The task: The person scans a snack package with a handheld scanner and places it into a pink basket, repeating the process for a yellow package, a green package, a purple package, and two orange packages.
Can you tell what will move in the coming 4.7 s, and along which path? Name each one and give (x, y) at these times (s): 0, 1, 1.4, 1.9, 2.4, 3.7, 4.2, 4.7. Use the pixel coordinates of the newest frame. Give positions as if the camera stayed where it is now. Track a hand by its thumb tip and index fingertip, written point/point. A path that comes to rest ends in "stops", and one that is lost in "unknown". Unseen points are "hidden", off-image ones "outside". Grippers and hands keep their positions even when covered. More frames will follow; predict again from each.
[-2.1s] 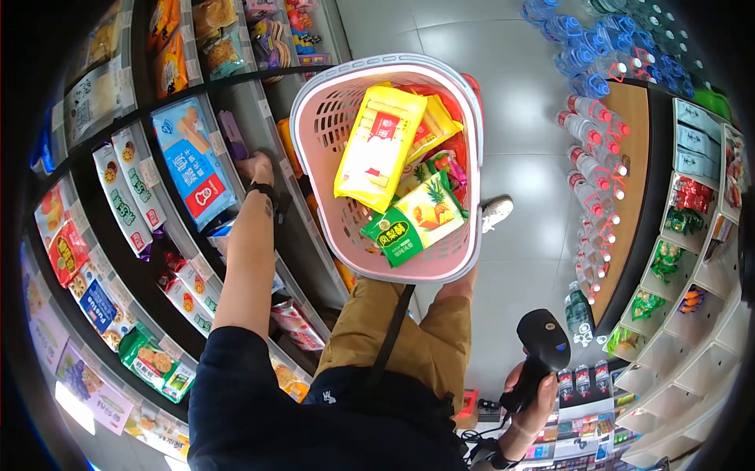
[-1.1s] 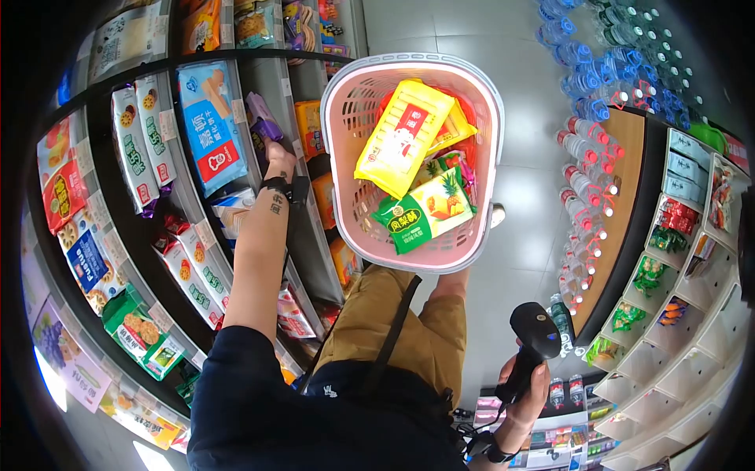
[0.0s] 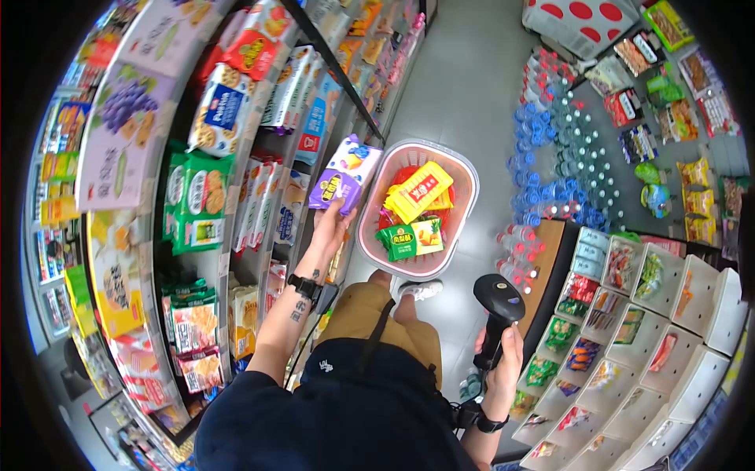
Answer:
black handheld barcode scanner: (498, 310) (533, 413) (478, 442) (462, 435) (420, 431) (372, 410) (364, 416) (351, 421)
purple and white snack package: (344, 175) (438, 331) (321, 360) (321, 379) (286, 370) (265, 354) (266, 355) (260, 361)
left hand: (341, 200)/(340, 194) (365, 278)/(433, 279) (360, 300)/(381, 375) (351, 323)/(377, 402) (295, 315)/(330, 391) (258, 292)/(297, 379) (260, 293)/(297, 381) (248, 300)/(286, 383)
right hand: (512, 328)/(490, 318) (472, 459)/(515, 383) outside/(460, 441) (445, 464)/(449, 438) (411, 462)/(414, 437) (389, 448)/(375, 413) (386, 451)/(364, 413) (376, 454)/(349, 416)

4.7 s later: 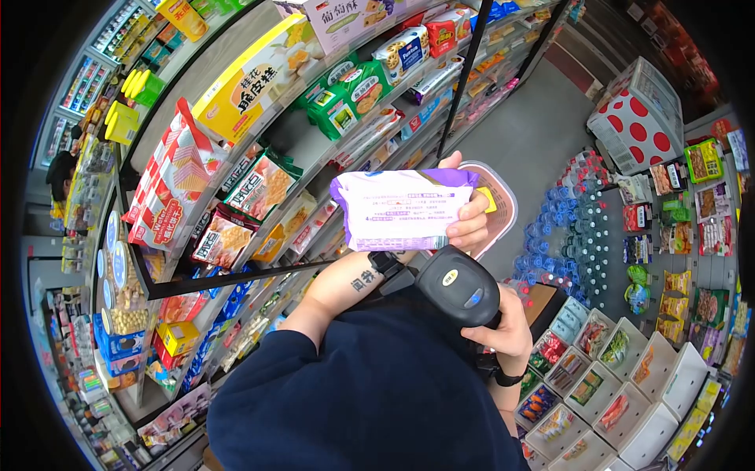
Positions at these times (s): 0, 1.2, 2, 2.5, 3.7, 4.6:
black handheld barcode scanner: (460, 288) (452, 291) (467, 287) (482, 282) (492, 275) (550, 293)
purple and white snack package: (402, 210) (396, 210) (398, 211) (397, 208) (397, 205) (445, 229)
left hand: (458, 152)/(458, 215) (449, 153)/(446, 218) (449, 152)/(449, 215) (446, 151)/(448, 211) (437, 144)/(448, 198) (425, 203)/(437, 216)
right hand: (462, 334)/(462, 282) (458, 334)/(456, 289) (477, 331)/(470, 286) (487, 325)/(478, 289) (501, 314)/(487, 292) (556, 316)/(542, 293)

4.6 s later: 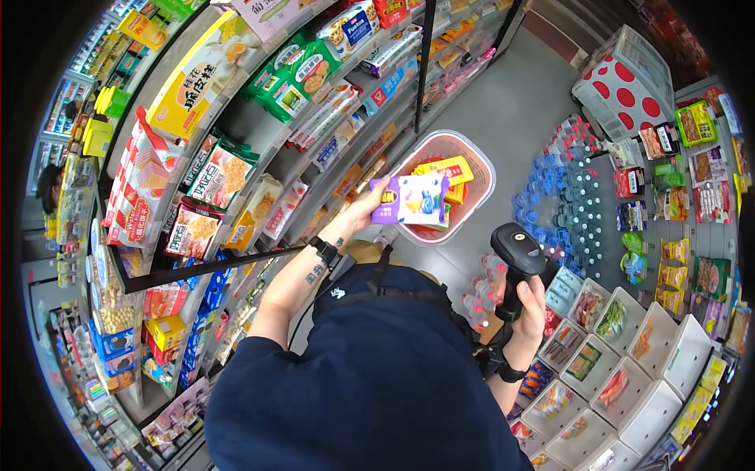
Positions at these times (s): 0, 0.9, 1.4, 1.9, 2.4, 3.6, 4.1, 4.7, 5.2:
black handheld barcode scanner: (517, 259) (527, 261) (530, 204) (508, 153) (527, 130) (542, 150) (517, 149) (509, 159) (512, 155)
purple and white snack package: (409, 200) (392, 240) (393, 226) (428, 229) (450, 223) (447, 205) stops
left hand: (385, 174)/(401, 187) (383, 214)/(417, 228) (378, 197)/(413, 207) (409, 227)/(415, 227) (443, 226)/(438, 227) (428, 219)/(409, 220) (575, 422)/(633, 361) (628, 433)/(679, 387) (674, 320)/(690, 276)
right hand: (524, 285)/(509, 260) (538, 279)/(523, 264) (544, 216)/(528, 211) (524, 161)/(511, 162) (540, 134)/(529, 137) (554, 157)/(541, 157) (531, 154)/(518, 156) (523, 163)/(508, 165) (527, 161)/(515, 162)

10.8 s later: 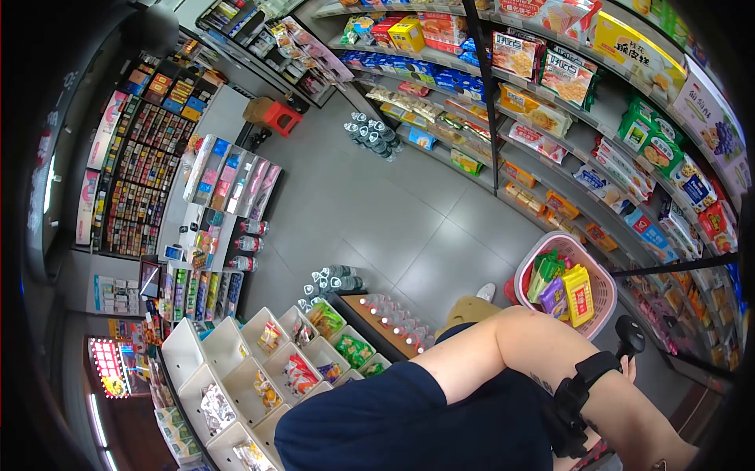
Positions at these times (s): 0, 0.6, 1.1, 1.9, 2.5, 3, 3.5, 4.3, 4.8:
black handheld barcode scanner: (629, 338) (636, 339) (631, 346) (626, 346) (631, 355) (625, 322) (577, 291) (545, 308) (552, 293)
orange snack package: hidden hidden (528, 177) (528, 177) (528, 177) (528, 177) (524, 177) (519, 178) (517, 193)
right hand: (634, 351)/(629, 338) (633, 355)/(627, 351) (629, 356)/(622, 352) (622, 358)/(616, 354) (629, 366)/(623, 359) (624, 330)/(618, 328) (576, 292)/(570, 297) (544, 309)/(539, 313) (551, 295)/(547, 298)

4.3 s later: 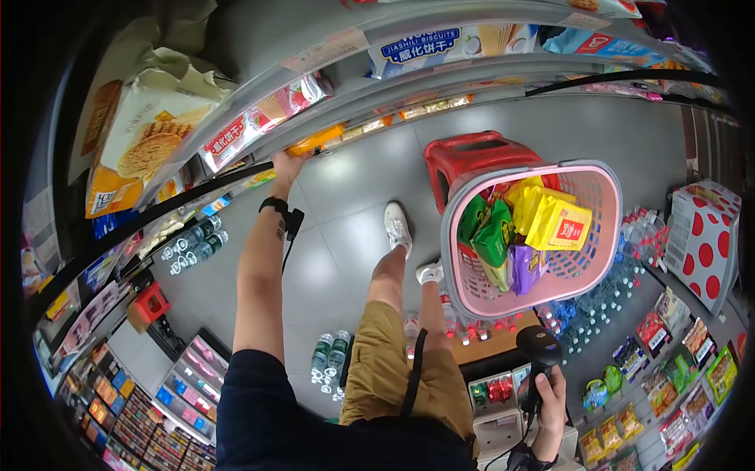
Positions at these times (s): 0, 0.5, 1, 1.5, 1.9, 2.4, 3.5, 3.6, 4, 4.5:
black handheld barcode scanner: (539, 354) (540, 364) outside hidden hidden hidden (651, 446) (652, 433) (612, 392) (591, 369)
orange snack package: (315, 141) (333, 182) (355, 388) (436, 458) outside (484, 380) (569, 275) stops
left hand: (311, 148)/(298, 136) (327, 207)/(307, 191) (320, 425)/(320, 362) outside/(421, 440) outside (480, 430)/(471, 371) (584, 303)/(588, 274) (541, 266)/(537, 245) (389, 147)/(357, 125) (403, 119)/(378, 104)
right hand: (540, 373)/(536, 363) (541, 386)/(535, 371) outside unknown

